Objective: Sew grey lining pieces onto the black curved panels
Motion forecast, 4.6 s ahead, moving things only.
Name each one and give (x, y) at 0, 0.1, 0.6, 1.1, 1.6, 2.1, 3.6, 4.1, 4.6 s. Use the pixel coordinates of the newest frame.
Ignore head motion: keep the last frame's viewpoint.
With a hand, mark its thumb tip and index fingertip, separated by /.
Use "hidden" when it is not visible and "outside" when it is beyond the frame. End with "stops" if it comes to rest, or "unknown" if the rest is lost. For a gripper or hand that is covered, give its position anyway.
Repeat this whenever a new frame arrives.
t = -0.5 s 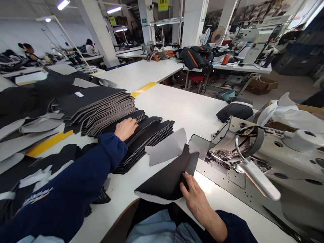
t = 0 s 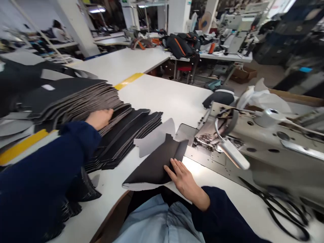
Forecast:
black curved panel with grey backing: (154, 165) (154, 164) (172, 140) (162, 166) (164, 166) (174, 150) (181, 132) (183, 126) (183, 120)
curved grey lining strip: (112, 116) (114, 112) (169, 170) (170, 172) (171, 172) (178, 170) (190, 146) (192, 140) (192, 112)
left hand: (107, 114)/(109, 112) (111, 109)/(113, 101) (179, 153)/(178, 155) (185, 152)/(189, 149) (185, 152)/(190, 150) (169, 174)/(183, 173) (182, 152)/(189, 152) (188, 148)/(188, 149) (191, 149)/(189, 150)
right hand: (174, 175)/(164, 166) (173, 174)/(164, 165) (174, 172)/(172, 167) (175, 177)/(172, 172) (178, 179)/(175, 176) (176, 192)/(172, 189) (185, 163)/(183, 164) (185, 161)/(182, 163) (185, 160)/(181, 160)

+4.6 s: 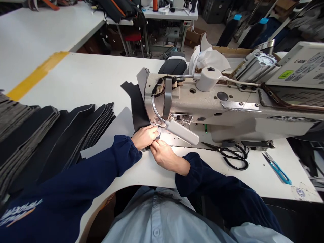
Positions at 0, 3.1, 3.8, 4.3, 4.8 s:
wide grey lining piece with black reverse: (113, 132) (95, 147) (99, 180) outside hidden
long black curved panel: hidden hidden (68, 155) (90, 151) (121, 170)
left hand: (156, 135)/(155, 137) (99, 165)/(98, 154) (140, 170)/(143, 162) (117, 225)/(137, 218) unknown
right hand: (153, 150)/(151, 150) (126, 150)/(121, 144) (65, 146)/(57, 148) (98, 133)/(101, 136) (138, 146)/(130, 143)

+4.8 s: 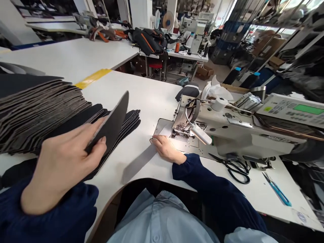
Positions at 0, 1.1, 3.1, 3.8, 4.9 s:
wide grey lining piece with black reverse: (112, 125) (154, 143) (147, 140) (150, 139) (153, 137)
long black curved panel: (141, 162) (153, 167) (146, 169) (147, 168) (161, 168)
left hand: (100, 139)/(114, 110) (152, 146)/(162, 143) (165, 145)/(171, 142) (160, 148)/(169, 145) (159, 143)/(168, 139)
right hand: (158, 146)/(151, 141) (159, 164)/(154, 160) (152, 160)/(153, 160) (153, 165)/(149, 157) (163, 171)/(162, 161)

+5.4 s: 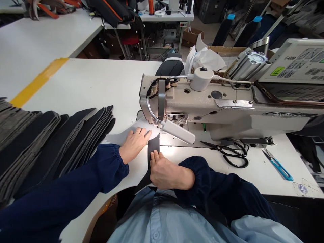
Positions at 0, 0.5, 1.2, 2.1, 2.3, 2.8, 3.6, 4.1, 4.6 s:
wide grey lining piece with black reverse: (133, 133) (139, 131) (145, 126) (144, 119) (143, 115) (142, 104) (143, 102) (120, 118) (121, 164)
long black curved panel: (152, 154) (154, 146) (156, 151) (154, 145) (155, 140) (155, 129) (154, 127) (147, 128) (129, 153)
left hand: (138, 138)/(146, 135) (135, 151)/(143, 147) (148, 150)/(154, 145) (149, 140)/(156, 144) (150, 136)/(156, 140) (152, 124)/(154, 128) (142, 116)/(150, 110) (133, 128)/(139, 127) (115, 160)/(121, 156)
right hand: (151, 174)/(149, 159) (151, 175)/(149, 157) (154, 173)/(153, 175) (147, 160)/(146, 152) (147, 155)/(145, 147) (146, 151)/(146, 139) (147, 151)/(146, 140) (150, 148)/(147, 145) (135, 172)/(124, 171)

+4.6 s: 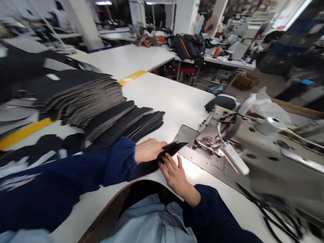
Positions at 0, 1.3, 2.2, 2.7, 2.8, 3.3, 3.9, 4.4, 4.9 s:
long black curved panel: (168, 151) (184, 149) (165, 161) (162, 164) (178, 145) (176, 145) (181, 134) (180, 135) (182, 131)
curved grey lining strip: hidden hidden (167, 171) (171, 172) (174, 170) (178, 166) (183, 153) (189, 147) (190, 145)
right hand: (166, 169)/(158, 164) (170, 170)/(166, 166) (176, 172)/(173, 171) (178, 176)/(176, 175) (178, 178)/(175, 175) (173, 185)/(170, 186) (182, 167)/(179, 169) (180, 167)/(177, 167) (182, 161)/(180, 164)

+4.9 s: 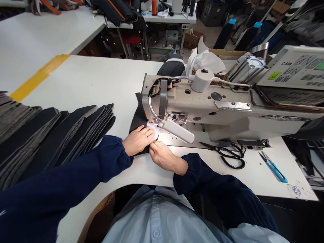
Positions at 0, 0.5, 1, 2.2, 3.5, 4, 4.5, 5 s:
wide grey lining piece with black reverse: hidden hidden hidden hidden hidden hidden (123, 150) (106, 148)
long black curved panel: (138, 120) (138, 113) (135, 109) (132, 111) (137, 120) (125, 123) (135, 148) (124, 148)
curved grey lining strip: (153, 130) (153, 124) (141, 94) (137, 102) (132, 107) (131, 113) (129, 148) (117, 152)
left hand: (148, 139)/(154, 136) (152, 135)/(152, 136) (153, 135)/(153, 136) (155, 130)/(156, 129) (150, 137)/(146, 136) (134, 140)/(133, 147) (137, 176)/(137, 177) (120, 159)/(125, 154)
right hand: (151, 150)/(151, 153) (149, 149)/(149, 151) (147, 154)/(144, 151) (150, 148)/(149, 137) (154, 144)/(150, 144) (157, 143)/(152, 145) (137, 164)/(133, 154) (143, 168)/(135, 158)

